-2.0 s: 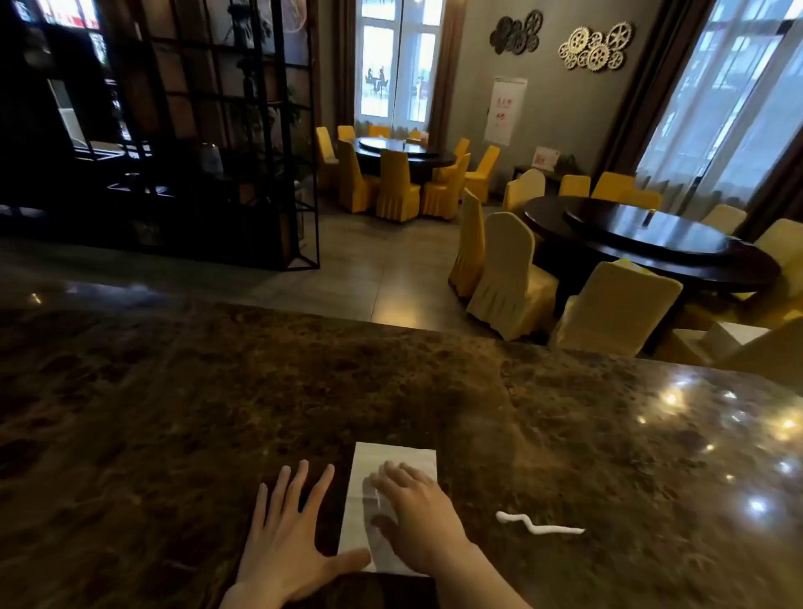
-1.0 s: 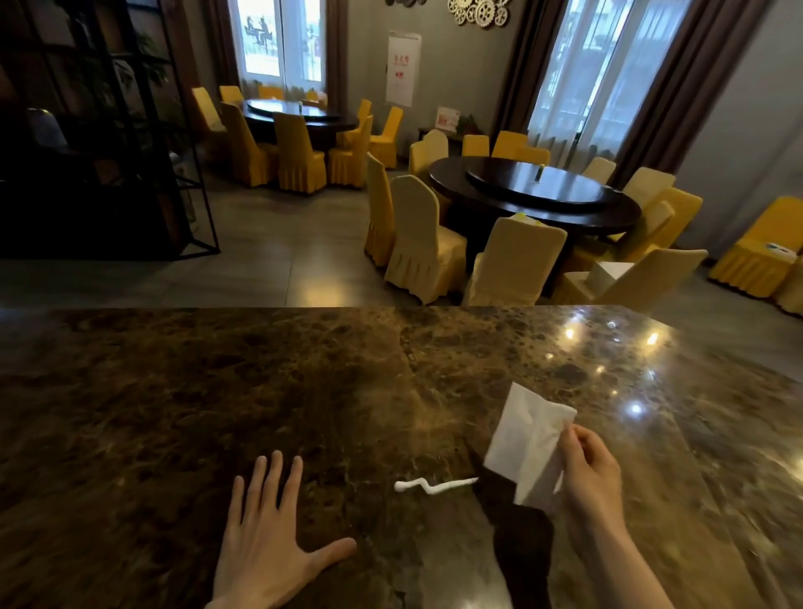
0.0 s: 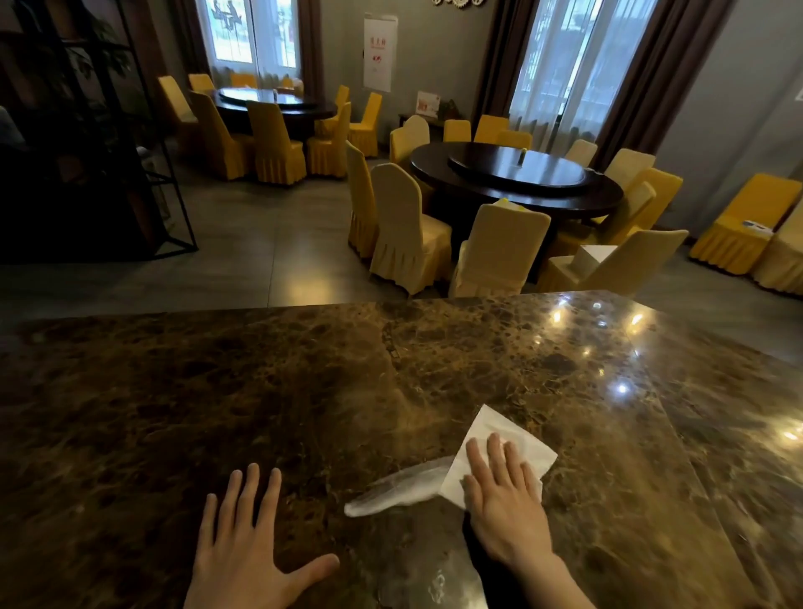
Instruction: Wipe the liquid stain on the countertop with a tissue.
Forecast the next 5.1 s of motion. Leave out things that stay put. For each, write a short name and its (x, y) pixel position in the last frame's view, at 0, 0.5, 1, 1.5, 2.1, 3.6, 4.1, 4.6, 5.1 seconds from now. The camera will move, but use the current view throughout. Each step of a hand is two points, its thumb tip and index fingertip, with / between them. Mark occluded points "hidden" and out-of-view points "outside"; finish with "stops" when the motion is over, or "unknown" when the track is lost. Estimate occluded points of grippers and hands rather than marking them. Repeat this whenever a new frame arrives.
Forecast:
white paper tissue: (494, 457) (461, 473) (426, 483) (409, 473) (406, 476) (501, 448) (495, 459) (500, 475) (475, 491)
left hand: (340, 553)/(270, 462) (345, 549)/(271, 460) (347, 548)/(275, 461) (348, 553)/(277, 460) (349, 551)/(279, 458) (348, 548)/(279, 459) (348, 546)/(276, 459) (349, 543)/(281, 456) (354, 545)/(285, 456)
right hand: (471, 471)/(478, 435) (450, 488)/(447, 450) (416, 504)/(410, 467) (381, 514)/(377, 474) (391, 517)/(388, 476) (528, 469)/(512, 465) (500, 463)/(500, 439) (485, 507)/(483, 497) (464, 537)/(468, 526)

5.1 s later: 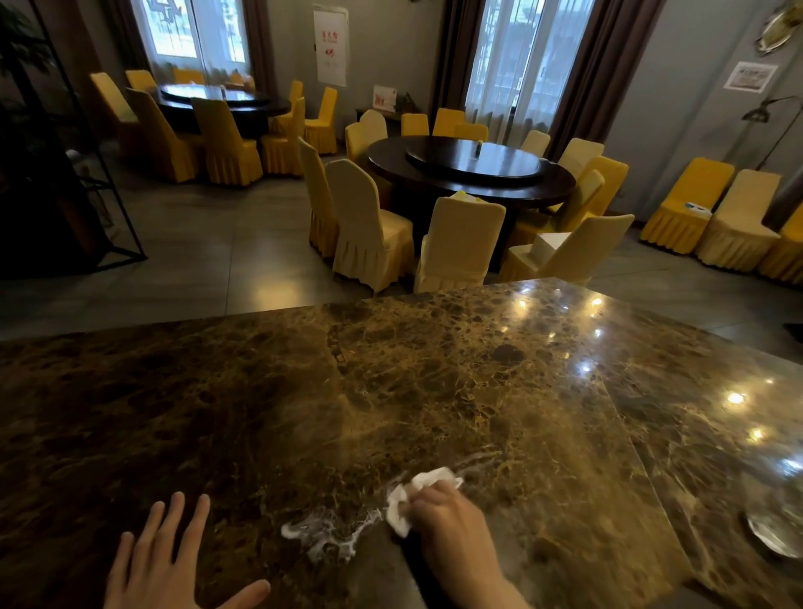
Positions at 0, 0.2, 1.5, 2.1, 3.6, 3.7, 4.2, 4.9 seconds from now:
white paper tissue: (417, 495) (441, 474) (406, 479) (491, 440) (409, 462) (390, 493) (469, 430) (524, 420)
left hand: (273, 573)/(206, 480) (265, 575)/(204, 479) (260, 578)/(190, 490) (260, 579)/(189, 491) (259, 582)/(188, 491) (261, 582)/(190, 491) (263, 573)/(192, 486) (269, 576)/(207, 482)
right hand: (405, 544)/(409, 532) (428, 518)/(426, 514) (404, 508)/(397, 495) (492, 462)/(483, 466) (389, 493)/(381, 486) (364, 543)/(358, 537) (458, 462)/(441, 452) (514, 452)/(497, 433)

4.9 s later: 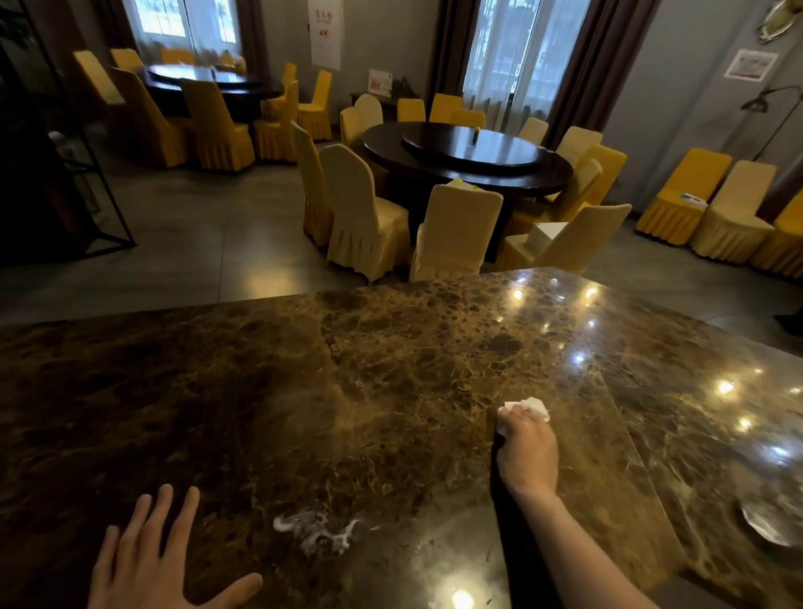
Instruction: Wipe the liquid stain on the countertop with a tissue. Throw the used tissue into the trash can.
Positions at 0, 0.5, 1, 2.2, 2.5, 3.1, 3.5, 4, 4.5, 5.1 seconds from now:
white paper tissue: (524, 411) (420, 458) (553, 399) (328, 484) (278, 526) (376, 477) (418, 448) (378, 499) (301, 559) (275, 574)
left hand: (264, 573)/(199, 475) (277, 556)/(199, 469) (262, 582)/(197, 542) (258, 572)/(185, 479) (256, 588)/(180, 484) (256, 599)/(178, 485) (257, 600)/(181, 485) (257, 597)/(178, 485) stops
right hand: (514, 443)/(497, 423) (431, 480)/(406, 476) (549, 418)/(533, 411) (337, 483)/(322, 470) (266, 570)/(260, 573) (375, 501)/(365, 503) (424, 463)/(406, 458) (383, 499)/(369, 489) (302, 560)/(288, 551) outside

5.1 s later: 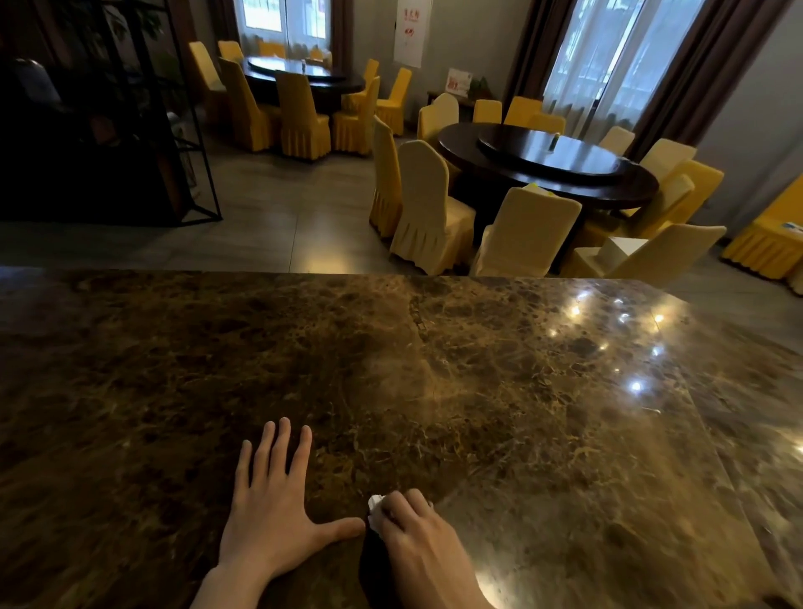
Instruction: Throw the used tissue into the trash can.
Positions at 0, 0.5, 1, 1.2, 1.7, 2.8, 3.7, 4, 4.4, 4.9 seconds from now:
white paper tissue: (376, 507) (403, 492) (452, 464) (452, 489) (451, 471) (687, 412) (572, 405) (515, 443) (421, 469) (396, 474)
left hand: (363, 519)/(300, 419) (366, 517)/(301, 419) (371, 516)/(302, 417) (373, 515)/(303, 417) (384, 511)/(315, 415) (449, 451)/(399, 390) (481, 429)/(433, 376) (429, 418)/(395, 377) (369, 454)/(329, 395) (363, 529)/(311, 421)
right hand: (368, 574)/(367, 538) (396, 532)/(392, 518) (441, 494)/(439, 490) (443, 528)/(445, 516) (441, 510)/(444, 505) (699, 431)/(685, 415) (575, 426)/(563, 423) (517, 458)/(519, 467) (413, 506)/(411, 496) (387, 512)/(383, 495)

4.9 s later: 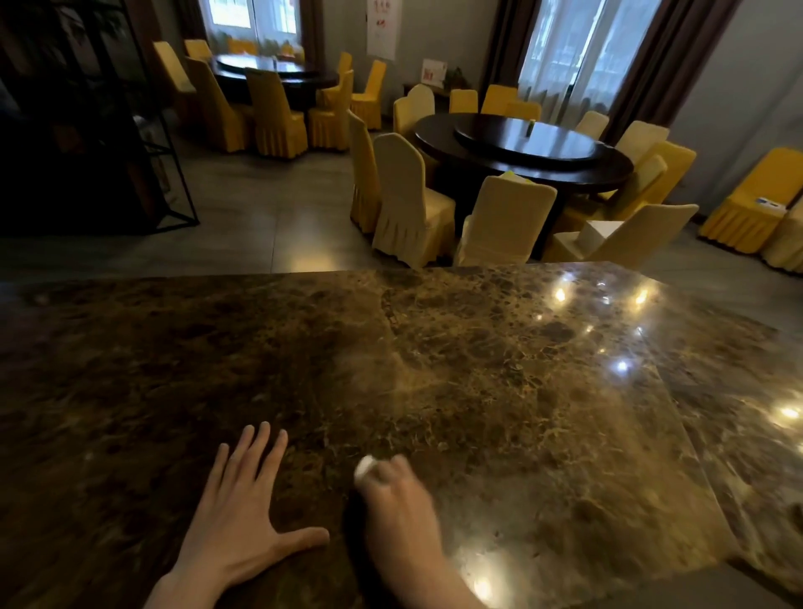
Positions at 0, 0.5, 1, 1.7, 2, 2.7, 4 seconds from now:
white paper tissue: (365, 468) (349, 487) (349, 438) (390, 439) (419, 426) (379, 495) hidden
left hand: (330, 525)/(277, 421) (328, 529)/(276, 425) (329, 528)/(277, 424) (330, 526)/(284, 425) (330, 529)/(287, 428) (328, 528)/(285, 428) (343, 553)/(286, 455)
right hand: (358, 506)/(353, 490) (342, 530)/(336, 514) (351, 461)/(339, 456) (397, 462)/(384, 455) (429, 451)/(411, 443) (393, 530)/(377, 525) outside

